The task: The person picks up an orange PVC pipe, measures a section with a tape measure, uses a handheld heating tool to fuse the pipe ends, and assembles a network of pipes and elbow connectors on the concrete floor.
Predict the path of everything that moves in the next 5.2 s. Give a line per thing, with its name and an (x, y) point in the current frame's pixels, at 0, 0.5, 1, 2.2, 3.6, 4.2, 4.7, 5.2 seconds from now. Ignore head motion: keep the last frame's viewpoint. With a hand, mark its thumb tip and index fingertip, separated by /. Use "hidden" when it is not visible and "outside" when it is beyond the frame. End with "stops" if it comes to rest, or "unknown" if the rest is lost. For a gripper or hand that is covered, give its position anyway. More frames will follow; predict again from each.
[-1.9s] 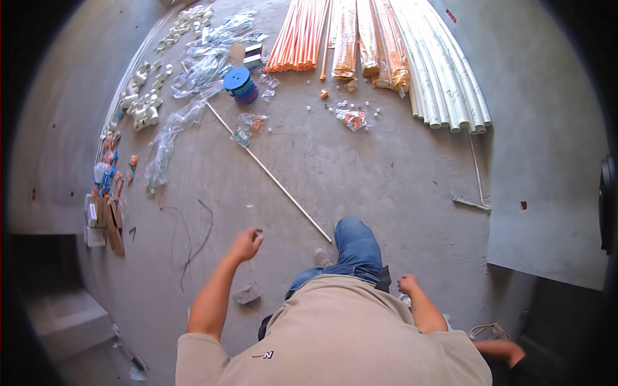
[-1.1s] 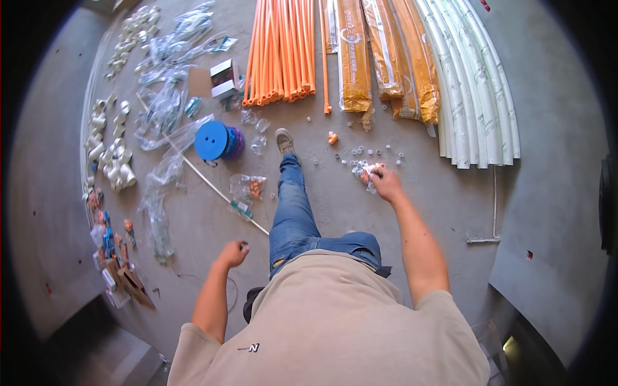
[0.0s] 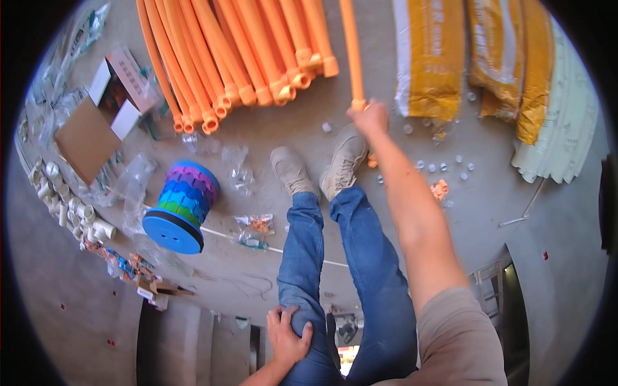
long orange pipe with tee fitting: (351, 48) hidden hidden outside outside (434, 382) (432, 372) (428, 367)
left hand: (310, 323)/(297, 306) (312, 301)/(291, 269) unknown
right hand: (351, 111)/(371, 105) outside unknown

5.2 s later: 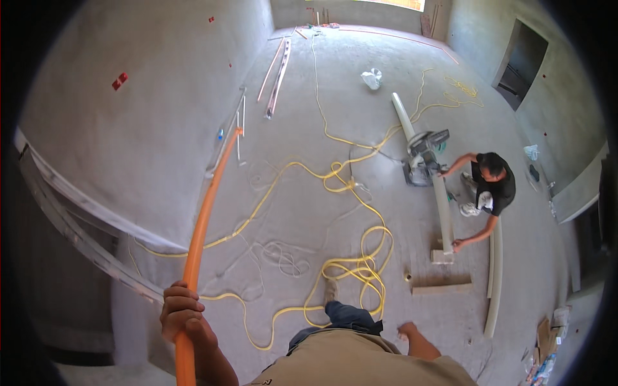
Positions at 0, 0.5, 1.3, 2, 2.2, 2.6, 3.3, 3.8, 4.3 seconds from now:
long orange pipe with tee fitting: (192, 268) (197, 115) (241, 28) (268, 9) (280, 2) outside outside outside outside
left hand: (193, 319)/(197, 319) (194, 126)/(194, 135) (240, 29)/(239, 33) (268, 8)/(267, 12) (280, 2)/(279, 5) outside outside outside outside
right hand: (394, 327)/(396, 329) (322, 174)/(324, 173) (337, 153)/(339, 157) (337, 90)/(337, 92) (345, 83)/(345, 85) (350, 67)/(350, 68) (359, 48)/(359, 50) (359, 38)/(360, 39) (352, 27)/(353, 29)

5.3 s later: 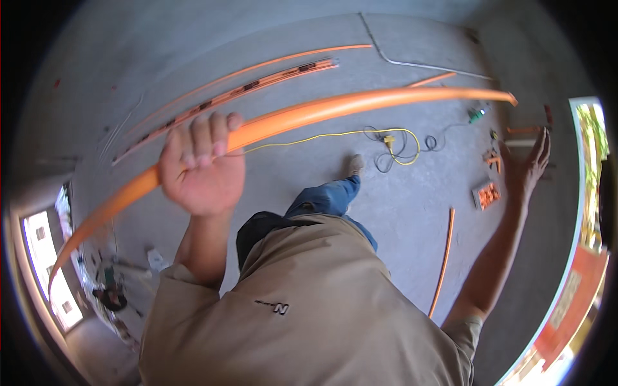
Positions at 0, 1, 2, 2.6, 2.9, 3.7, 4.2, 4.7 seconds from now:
long orange pipe with tee fitting: (253, 131) (406, 103) (472, 60) (449, 37) (446, 41) (430, 52) (424, 85) (416, 92)
left hand: (178, 135)/(186, 172) (312, 116)/(317, 125) (449, 122)/(445, 120) (444, 90)/(439, 91) (453, 95)/(448, 96) (412, 83)/(407, 80) (422, 94)/(416, 92) (411, 99)/(406, 98)
right hand: (504, 138)/(541, 123) (527, 166)/(528, 163) (476, 98)/(474, 97) (473, 82)/(472, 84) (466, 78)/(465, 80) (453, 80)/(452, 82) (446, 91)/(442, 89) (434, 97)/(434, 97)

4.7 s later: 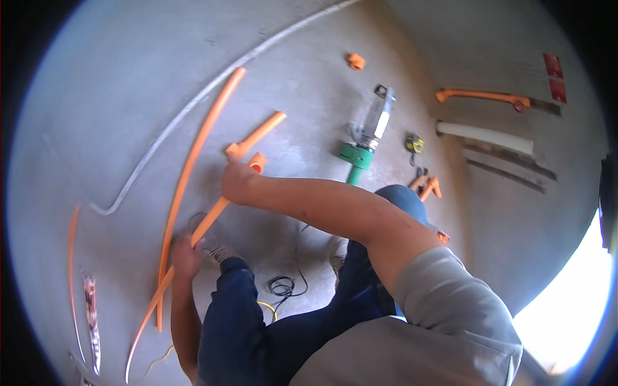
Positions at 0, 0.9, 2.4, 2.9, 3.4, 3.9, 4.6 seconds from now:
long orange pipe with tee fitting: (196, 238) (182, 259) (181, 268) (193, 265) stops
shorter plain orange pipe: (188, 169) (163, 192) (185, 234) (186, 224) (186, 238) (225, 234) (197, 183)
left hand: (205, 237)/(195, 238) (160, 215)/(153, 202) (188, 247)/(183, 244) (189, 248)/(185, 246) (183, 270)/(178, 263) (208, 270)/(199, 261) (191, 216)/(184, 209)
right hand: (244, 190)/(245, 187) (230, 199)/(233, 197) (274, 163)/(265, 155) (287, 155)/(275, 140) (279, 150)/(272, 146) (276, 150)/(269, 149) (292, 115)/(287, 104)

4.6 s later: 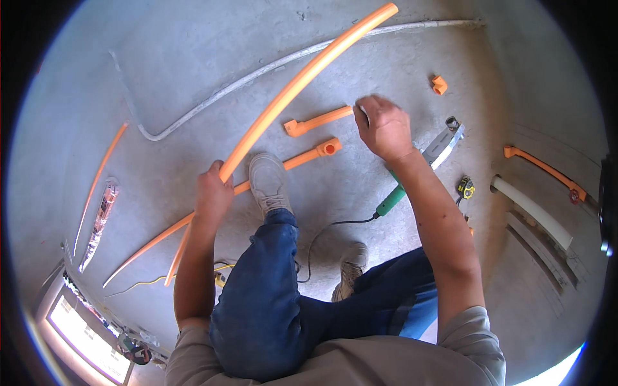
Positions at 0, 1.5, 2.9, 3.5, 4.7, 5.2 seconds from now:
shorter plain orange pipe: (246, 145) (203, 226) hidden hidden hidden outside
yellow and black tape measure: (466, 189) (466, 189) (512, 329) hidden (460, 271) (462, 276)
left hand: (230, 171)/(225, 162) (94, 310)/(128, 288) (508, 323)/(518, 311) unknown
right hand: (360, 115)/(358, 102) (380, 214)/(381, 205) (491, 326)/(540, 281) (488, 264)/(478, 258) (452, 247)/(446, 242) (454, 256)/(448, 250)

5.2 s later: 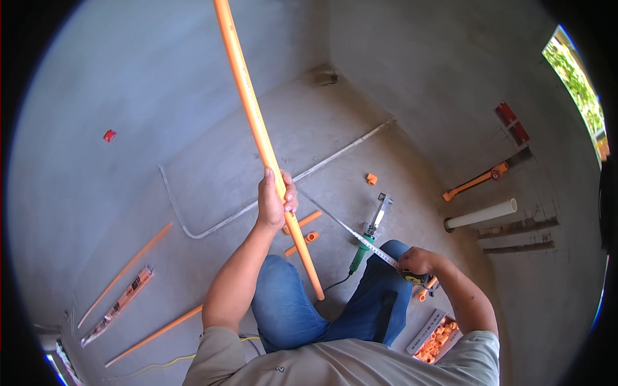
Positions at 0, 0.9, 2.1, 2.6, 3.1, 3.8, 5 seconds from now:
shorter plain orange pipe: (267, 154) (305, 85) (217, 157) (199, 188) (201, 192) (207, 159) (260, 208)
yellow and black tape measure: (415, 276) (343, 161) (346, 262) (367, 239) (366, 233) (355, 246) hidden
left hand: (262, 164)/(287, 179) (294, 180)/(309, 203) (186, 137)/(214, 148) (115, 175)/(146, 169) (118, 176)/(144, 171) (180, 143)/(214, 155) (238, 204)/(254, 205)
right hand: (400, 264)/(399, 267) (339, 122)/(328, 134) (326, 249)/(329, 253) (348, 234)/(349, 234) (355, 230)/(352, 229) (340, 230)/(340, 234) (398, 288)/(408, 286)

